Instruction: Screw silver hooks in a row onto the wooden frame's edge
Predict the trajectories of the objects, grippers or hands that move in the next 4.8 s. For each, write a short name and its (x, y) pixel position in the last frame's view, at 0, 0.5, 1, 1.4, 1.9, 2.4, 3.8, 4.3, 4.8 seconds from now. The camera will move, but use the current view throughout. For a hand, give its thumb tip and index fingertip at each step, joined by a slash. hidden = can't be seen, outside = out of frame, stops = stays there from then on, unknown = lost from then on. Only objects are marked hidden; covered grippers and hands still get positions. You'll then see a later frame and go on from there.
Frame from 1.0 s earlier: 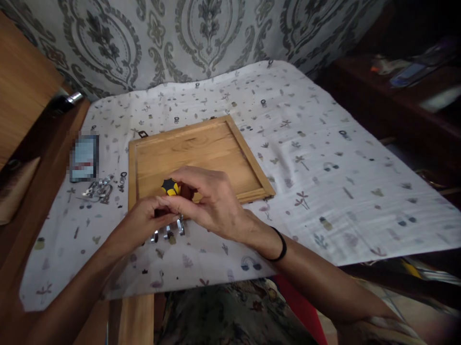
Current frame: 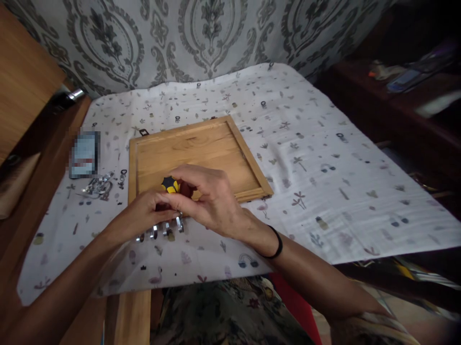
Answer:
yellow and black screwdriver: (171, 186) (172, 185) (172, 185) (171, 186) (169, 186) (167, 192) (168, 193) (177, 193) (173, 196)
left hand: (181, 210)/(182, 215) (172, 207)/(175, 214) (171, 225)/(179, 214) (176, 228)/(176, 213) (179, 227)/(177, 218) (177, 227)/(179, 218) stops
right hand: (158, 191)/(169, 196) (158, 192)/(169, 198) (156, 194)/(169, 197) (158, 192)/(166, 195) (155, 193)/(163, 194) (151, 202)/(160, 198) (154, 200)/(160, 196) (160, 201)/(165, 197) (158, 203)/(163, 200)

